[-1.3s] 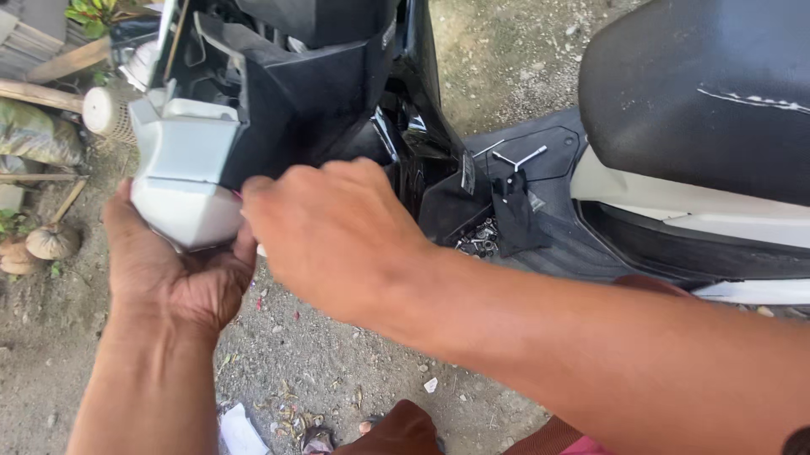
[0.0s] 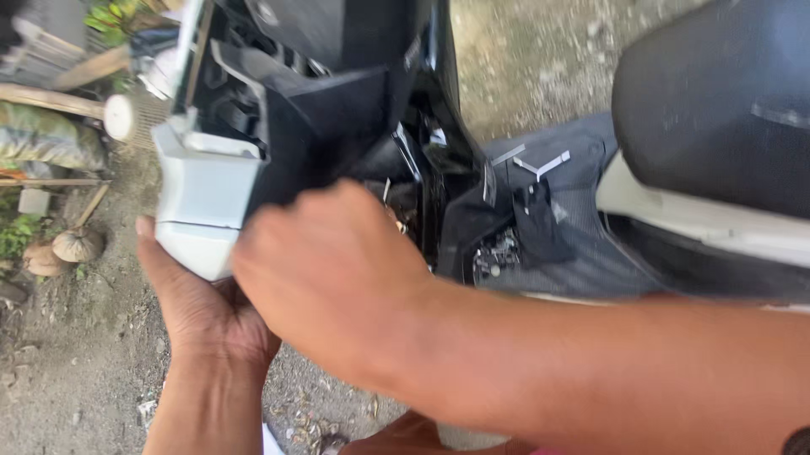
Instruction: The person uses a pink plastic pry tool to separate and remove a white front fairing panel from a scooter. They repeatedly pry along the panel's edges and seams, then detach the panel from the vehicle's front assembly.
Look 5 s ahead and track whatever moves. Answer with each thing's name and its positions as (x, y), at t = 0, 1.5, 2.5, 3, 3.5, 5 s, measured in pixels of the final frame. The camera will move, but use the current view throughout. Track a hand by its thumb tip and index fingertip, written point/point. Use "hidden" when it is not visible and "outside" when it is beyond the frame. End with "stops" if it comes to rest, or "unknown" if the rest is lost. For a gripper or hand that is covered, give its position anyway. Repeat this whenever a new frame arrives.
pink plastic pry tool: hidden (230, 234) (240, 224) (247, 234) (294, 218) (250, 209)
left hand: (121, 228)/(207, 184) (107, 220)/(198, 187) (100, 228)/(200, 206) (101, 228)/(200, 209) (105, 220)/(212, 198) (83, 205)/(193, 176)
right hand: (274, 276)/(282, 266) (262, 256)/(281, 242) (222, 238)/(256, 233) (264, 246)/(284, 249) (300, 203)/(310, 214) (294, 218)/(293, 224)

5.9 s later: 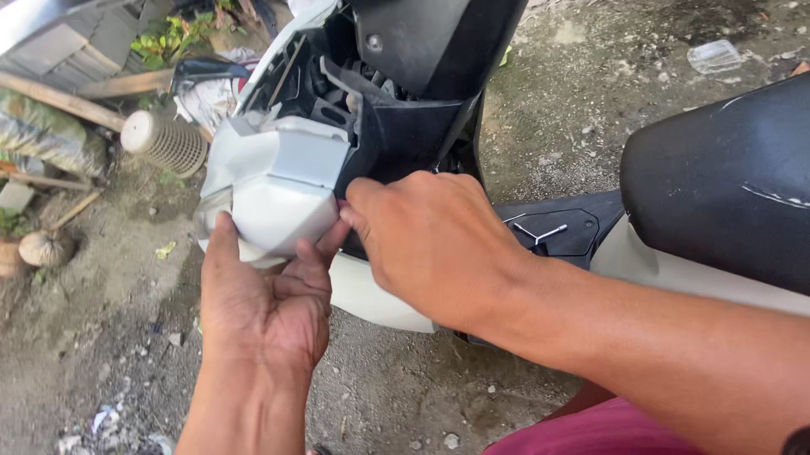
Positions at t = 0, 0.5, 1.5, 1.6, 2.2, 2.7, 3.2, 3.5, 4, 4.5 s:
pink plastic pry tool: (343, 205) (338, 203) (431, 197) (452, 191) (426, 200) (373, 218) (322, 220) (342, 160) (326, 135) (378, 149)
left hand: (216, 216)/(283, 202) (217, 215)/(287, 207) (192, 205)/(273, 214) (192, 205)/(276, 216) (231, 253)/(318, 222) (270, 247)/(300, 233) (238, 245)/(289, 235) (238, 226)/(289, 225) (240, 227)/(274, 229) (240, 213)/(275, 220)
right hand: (349, 213)/(366, 215) (346, 215)/(359, 218) (425, 196)/(427, 226) (441, 195)/(435, 213) (391, 208)/(387, 207) (367, 199)/(382, 218) (343, 225)/(355, 216) (330, 190)/(315, 117) (322, 188)/(329, 134) (344, 169)/(331, 153)

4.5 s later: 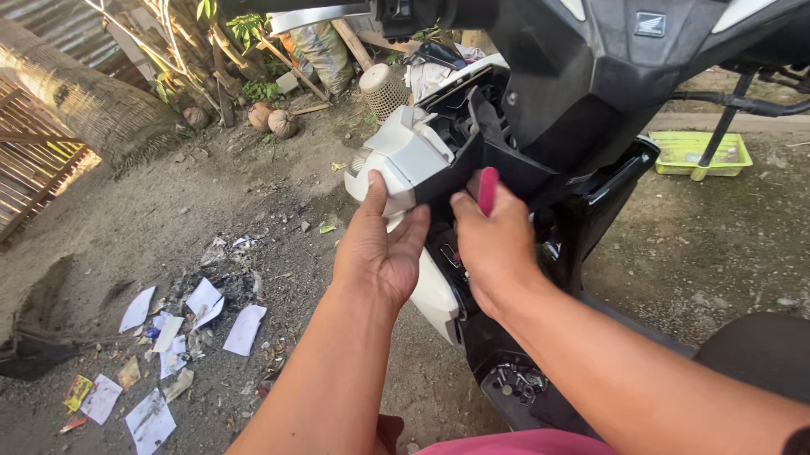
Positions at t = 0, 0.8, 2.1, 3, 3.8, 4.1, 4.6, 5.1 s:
pink plastic pry tool: (487, 191) (469, 200) (441, 227) (411, 224) (427, 262) (426, 263) (440, 306) (411, 336)
left hand: (371, 177)/(391, 194) (348, 157)/(411, 179) (341, 160)/(401, 179) (339, 180)/(417, 190) (394, 207)/(426, 232) (408, 214)/(431, 237) (432, 269)/(434, 272) (416, 283)/(421, 290)
right hand: (452, 190)/(454, 174) (441, 211)/(451, 169) (432, 228)/(438, 228) (399, 229)/(401, 251) (431, 223)/(422, 238) (437, 223)/(423, 239) (466, 299)/(460, 303) (485, 280)/(496, 266)

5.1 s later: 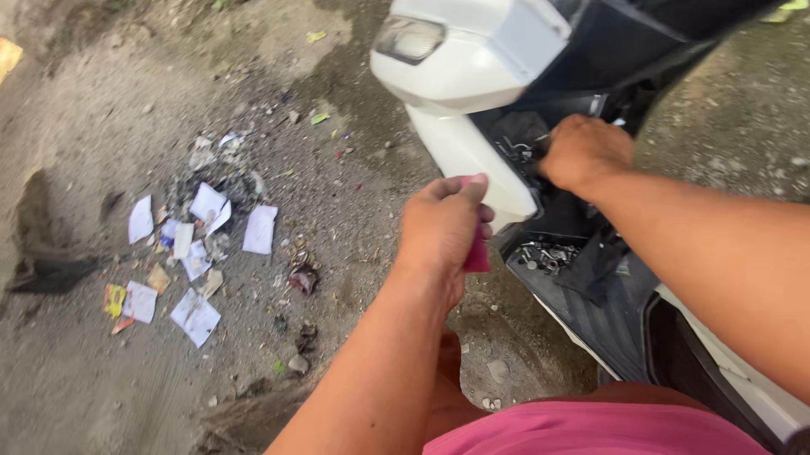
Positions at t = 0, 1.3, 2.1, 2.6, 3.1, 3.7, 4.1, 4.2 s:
pink plastic pry tool: (477, 240) (481, 142) (475, 167) (478, 170) (477, 175) (465, 165) (477, 161) (473, 155)
key bunch with thin metal blade: (524, 150) (555, 137) (555, 116) (559, 110) (561, 105) (545, 96) (524, 106) (533, 94)
left hand: (483, 178)/(483, 185) (527, 136)/(528, 141) (463, 88)/(506, 111) (437, 63)/(491, 98) (437, 61)/(486, 92) (437, 51)/(508, 101) stops
right hand: (540, 164)/(551, 146) (595, 111)/(594, 94) (568, 137)/(559, 120) (562, 128)/(562, 120) (560, 120)/(562, 110) (544, 107)/(553, 117) (541, 123)/(541, 132) (546, 119)/(547, 128)

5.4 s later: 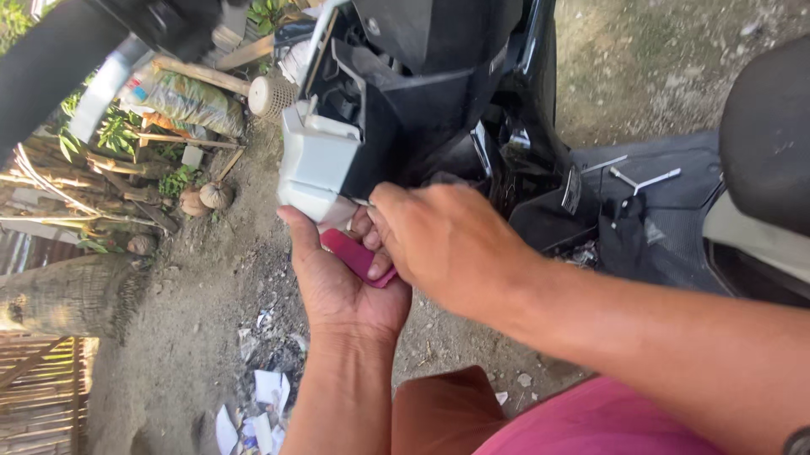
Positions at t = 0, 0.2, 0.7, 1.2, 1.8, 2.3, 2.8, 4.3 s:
pink plastic pry tool: (356, 258) (357, 257) (360, 259) (350, 254) (356, 266) (373, 255) (367, 256) (362, 250)
key bunch with thin metal blade: (362, 202) (362, 201) (385, 207) (358, 199) (360, 200) (383, 195) (372, 194) (376, 187)
left hand: (273, 205)/(353, 210) (267, 210)/(348, 210) (265, 212)/(347, 195) (276, 211)/(346, 201) (269, 200)/(356, 219) (272, 168)/(367, 184) (263, 181)/(360, 192) (256, 165)/(360, 188)
right hand: (392, 227)/(395, 225) (383, 215)/(377, 214) (415, 223)/(405, 210) (375, 224)/(387, 225) (371, 220)/(382, 216) (388, 213)/(389, 216) (386, 231)/(400, 226) (383, 200)/(387, 201)

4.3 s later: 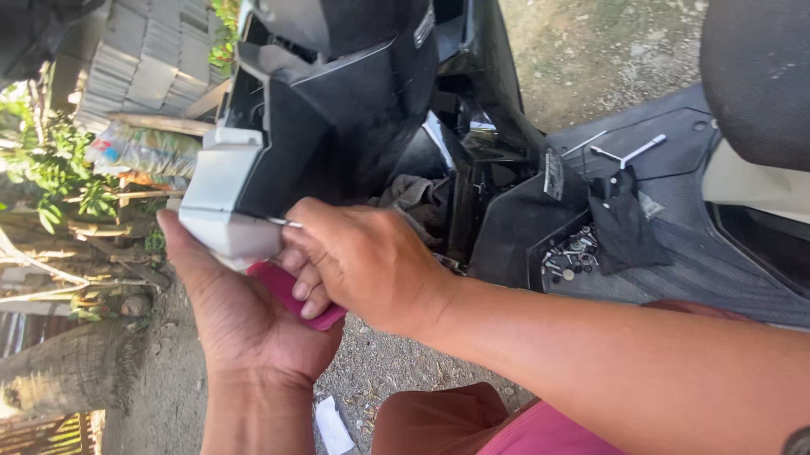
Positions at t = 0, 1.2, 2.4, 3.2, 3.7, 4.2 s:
pink plastic pry tool: (291, 293) (308, 272) (272, 347) (270, 339) (324, 300) hidden
key bunch with thin metal blade: (286, 222) (306, 213) (283, 233) (286, 227) (312, 209) (305, 241)
left hand: (148, 216)/(279, 224) (185, 204)/(288, 196) (182, 210)/(282, 192) (192, 206)/(275, 195) (185, 236)/(302, 218) (207, 258)/(278, 225)
right hand: (296, 236)/(302, 237) (315, 233)/(328, 232) (308, 305)/(328, 275) (313, 296)/(334, 282) (326, 233)/(334, 223) (320, 290)/(342, 275)

